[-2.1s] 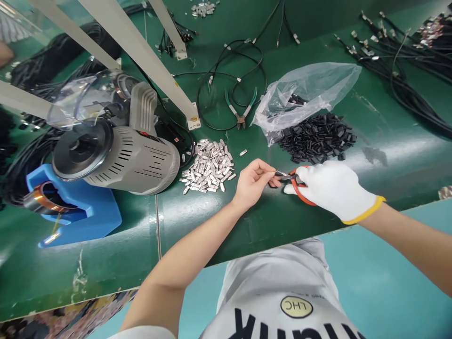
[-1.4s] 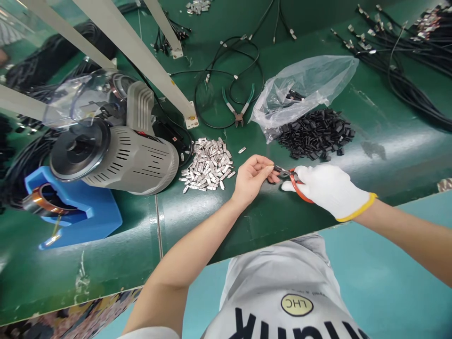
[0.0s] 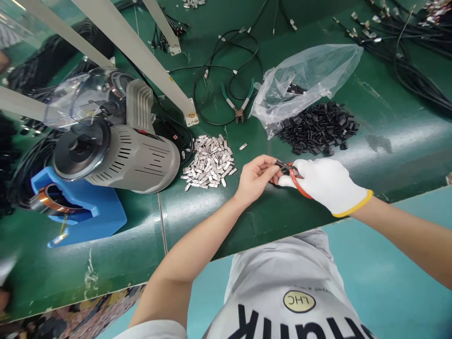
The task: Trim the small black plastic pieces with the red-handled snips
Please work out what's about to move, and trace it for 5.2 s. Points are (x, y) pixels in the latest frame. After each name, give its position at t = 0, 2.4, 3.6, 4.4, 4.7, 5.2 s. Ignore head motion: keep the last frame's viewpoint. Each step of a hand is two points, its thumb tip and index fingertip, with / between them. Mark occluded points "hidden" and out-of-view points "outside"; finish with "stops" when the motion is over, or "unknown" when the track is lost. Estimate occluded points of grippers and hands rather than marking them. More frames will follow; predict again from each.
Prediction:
red-handled snips: (292, 171) (293, 176) (302, 168) (302, 169) (301, 169) (299, 172)
small black plastic piece: (278, 163) (285, 170) (281, 165) stops
left hand: (282, 167)/(279, 167) (288, 173)/(283, 176) (285, 170)/(281, 170) (286, 171)/(284, 169) (282, 171)/(283, 172) (282, 171)/(281, 177)
right hand: (283, 180)/(304, 174) (280, 185)/(300, 183) (285, 174)/(289, 160) (288, 171)/(286, 162) stops

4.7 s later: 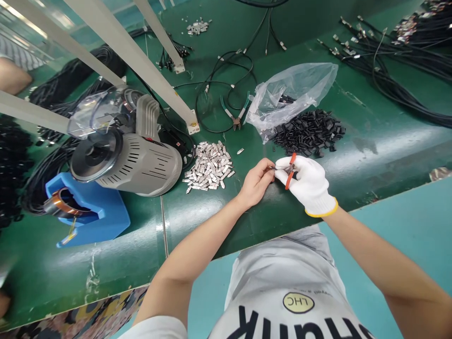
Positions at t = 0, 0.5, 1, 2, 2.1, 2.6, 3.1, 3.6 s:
red-handled snips: (292, 169) (290, 171) (297, 176) (293, 191) stops
left hand: (274, 171)/(276, 172) (274, 170)/(274, 176) (270, 165)/(272, 174) stops
right hand: (281, 171)/(277, 165) (281, 172)/(278, 166) (285, 184)/(286, 182) (289, 193)/(289, 210) (289, 193)/(289, 210) (291, 191)/(289, 210) (291, 193)/(290, 212) (299, 175)/(299, 211)

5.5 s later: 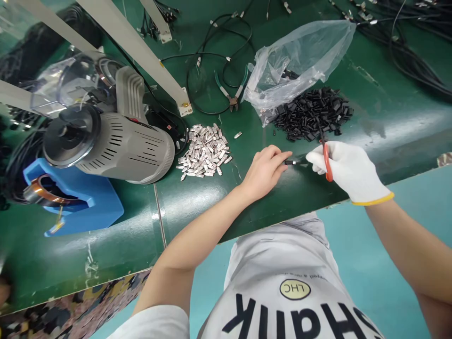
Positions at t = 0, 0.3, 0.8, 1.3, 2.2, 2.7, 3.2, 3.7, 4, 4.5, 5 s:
red-handled snips: (326, 155) (322, 157) (317, 163) (311, 162) (297, 163) (293, 163) stops
small black plastic piece: (289, 162) (289, 165) (281, 158) (277, 154) stops
left hand: (287, 165)/(292, 156) (285, 166)/(290, 165) (286, 163)/(283, 157) (285, 161)/(278, 150) (278, 151)/(276, 152) stops
right hand: (309, 157)/(314, 163) (308, 158)/(312, 164) (303, 165)/(309, 168) (298, 167)/(305, 168) (290, 174)/(305, 164) (286, 173)/(301, 162) (284, 175)/(300, 162) stops

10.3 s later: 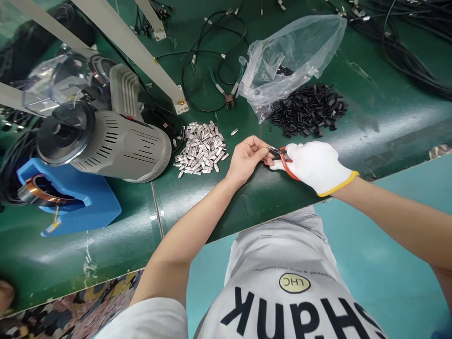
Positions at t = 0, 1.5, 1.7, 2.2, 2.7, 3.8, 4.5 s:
red-handled snips: (284, 156) (310, 157) (309, 155) (311, 154) (286, 158) (279, 162) (280, 163)
small black plastic piece: (272, 151) (251, 124) (259, 127) (281, 137) (266, 153) (262, 162) (263, 160)
left hand: (272, 146)/(267, 151) (246, 125)/(251, 124) (251, 130)/(257, 131) (277, 138)/(279, 138) (265, 148)/(260, 153) (263, 154)/(254, 160) (264, 153)/(254, 160)
right hand: (274, 163)/(296, 157) (291, 153)/(301, 164) (292, 153)/(302, 163) (295, 151)/(302, 161) (279, 167)/(296, 156) (274, 171)/(291, 158) (278, 166)/(291, 159)

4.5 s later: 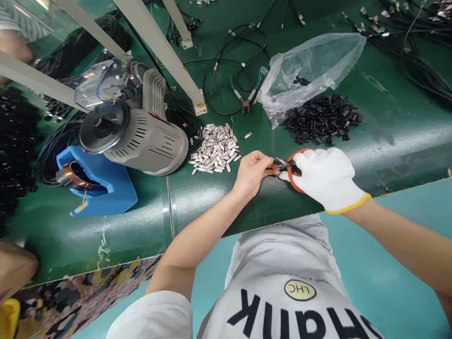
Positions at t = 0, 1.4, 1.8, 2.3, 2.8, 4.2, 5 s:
small black plastic piece: (275, 163) (281, 156) (282, 158) (283, 157) (281, 156) stops
left hand: (277, 157)/(267, 163) (281, 155)/(276, 155) stops
right hand: (290, 170)/(302, 165) (290, 171)/(305, 167) (288, 176)/(307, 174) (287, 177)/(310, 175) (286, 175)/(308, 175) (287, 175)/(305, 167) (289, 173)/(307, 163)

